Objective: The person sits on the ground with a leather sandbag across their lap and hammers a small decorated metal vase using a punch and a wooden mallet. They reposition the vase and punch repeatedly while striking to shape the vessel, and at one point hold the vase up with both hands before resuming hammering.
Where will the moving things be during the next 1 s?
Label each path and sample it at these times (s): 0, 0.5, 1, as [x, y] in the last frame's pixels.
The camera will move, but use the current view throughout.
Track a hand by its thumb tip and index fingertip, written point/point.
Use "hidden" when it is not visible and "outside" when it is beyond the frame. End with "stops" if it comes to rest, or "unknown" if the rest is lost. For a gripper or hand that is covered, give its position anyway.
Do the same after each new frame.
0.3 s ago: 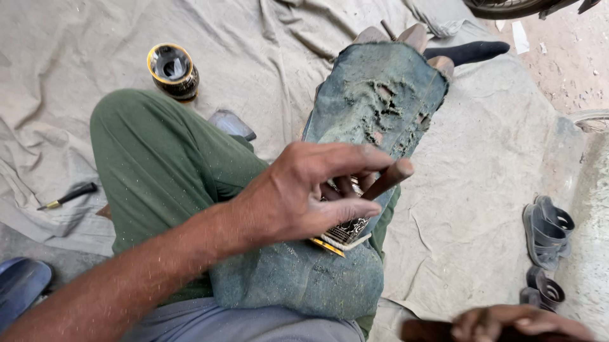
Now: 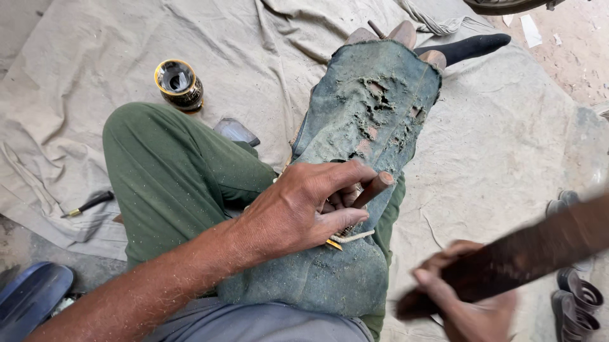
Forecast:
wooden mallet: [514, 258] [472, 218] [470, 226]
rusty metal punch: [372, 191] [370, 198] [375, 205]
right hand: [422, 273]/[444, 253] [487, 255]/[501, 225] [474, 275]/[491, 243]

